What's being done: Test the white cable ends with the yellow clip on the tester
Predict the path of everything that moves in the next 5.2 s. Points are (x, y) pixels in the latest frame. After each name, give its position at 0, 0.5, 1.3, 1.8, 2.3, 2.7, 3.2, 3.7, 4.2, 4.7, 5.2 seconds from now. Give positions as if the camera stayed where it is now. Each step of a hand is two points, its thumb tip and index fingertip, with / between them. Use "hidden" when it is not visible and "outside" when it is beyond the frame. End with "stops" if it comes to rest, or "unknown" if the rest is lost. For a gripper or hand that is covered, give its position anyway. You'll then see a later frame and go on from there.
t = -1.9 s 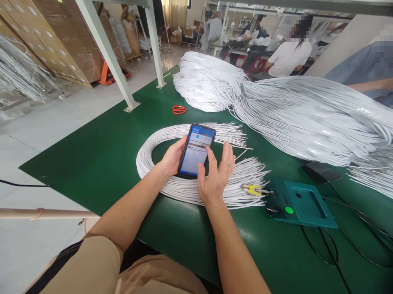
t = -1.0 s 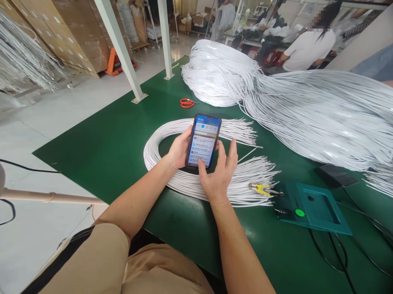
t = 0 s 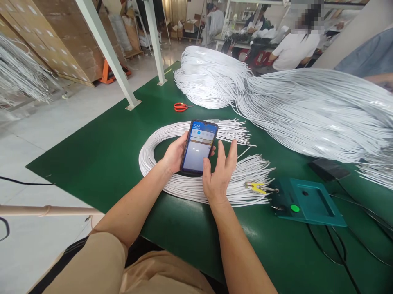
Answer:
black smartphone: (199, 147) (202, 152) (205, 155) (204, 153) (204, 154) (201, 150) (194, 143) (195, 143) (200, 148) (202, 151) (199, 148)
left hand: (188, 132)/(207, 136) (191, 136)/(208, 139) (196, 140)/(211, 148) (194, 138)/(209, 143) (196, 138)/(212, 147) (190, 134)/(207, 138) (182, 127)/(205, 133) (182, 127)/(205, 133) (188, 131)/(209, 138) (192, 136)/(208, 139) (188, 132)/(205, 136)
right hand: (207, 158)/(220, 141) (204, 158)/(216, 141) (205, 158)/(218, 140) (202, 160)/(211, 143) (201, 160)/(209, 142) (203, 159)/(215, 141) (188, 164)/(210, 142) (187, 166)/(211, 143) (203, 159)/(219, 138) (198, 160)/(210, 140) (216, 156)/(210, 146)

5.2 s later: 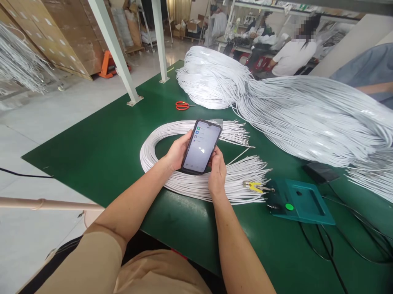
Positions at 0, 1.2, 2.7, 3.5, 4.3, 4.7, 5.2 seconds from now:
right hand: (218, 155)/(212, 145) (216, 155)/(210, 146) (214, 157)/(223, 142) (219, 156)/(213, 145) stops

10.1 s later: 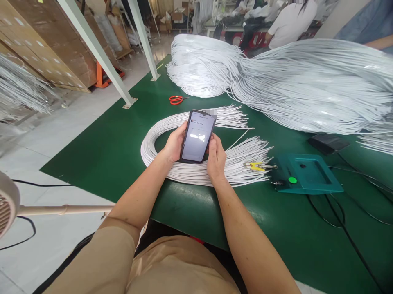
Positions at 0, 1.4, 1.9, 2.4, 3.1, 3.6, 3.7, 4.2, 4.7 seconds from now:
right hand: (214, 140)/(209, 133) (191, 150)/(211, 127) stops

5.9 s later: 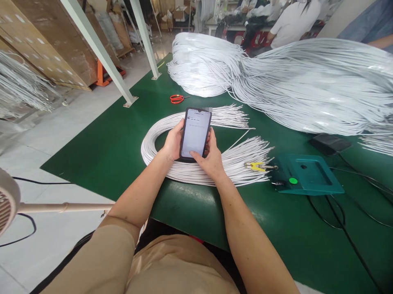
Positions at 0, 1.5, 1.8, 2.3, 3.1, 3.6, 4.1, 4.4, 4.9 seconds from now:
right hand: (190, 152)/(211, 127) (188, 155)/(213, 127) (192, 149)/(217, 125) (202, 142)/(211, 128) (200, 144)/(210, 127) (196, 145)/(200, 134) (199, 144)/(204, 132) (196, 145)/(199, 135) (198, 145)/(203, 131)

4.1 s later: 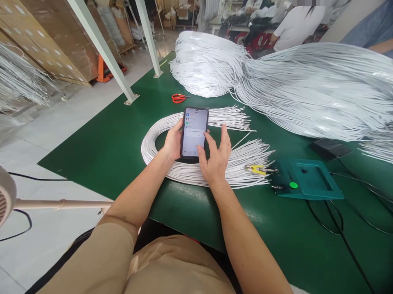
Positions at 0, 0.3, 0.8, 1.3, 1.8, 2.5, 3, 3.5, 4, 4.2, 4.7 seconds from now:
black smartphone: (195, 132) (195, 132) (195, 131) (198, 134) (200, 137) (198, 134) (195, 132) (192, 130) (189, 128) (187, 127) (185, 126)
left hand: (184, 117)/(202, 124) (183, 117)/(203, 124) (184, 118)/(202, 123) (187, 119)/(202, 126) (189, 122)/(204, 127) (187, 120)/(203, 126) (185, 118)/(203, 123) (180, 116)/(200, 121) (178, 115)/(198, 119) (175, 115)/(196, 117) (173, 114)/(193, 116)
right hand: (200, 146)/(206, 133) (197, 146)/(201, 136) (199, 146)/(205, 132) (200, 145)/(210, 128) (202, 144)/(211, 129) (201, 145)/(207, 130) (198, 146)/(202, 133) (195, 147)/(200, 134) (197, 147)/(199, 135) (195, 148)/(195, 139) (193, 149)/(193, 142)

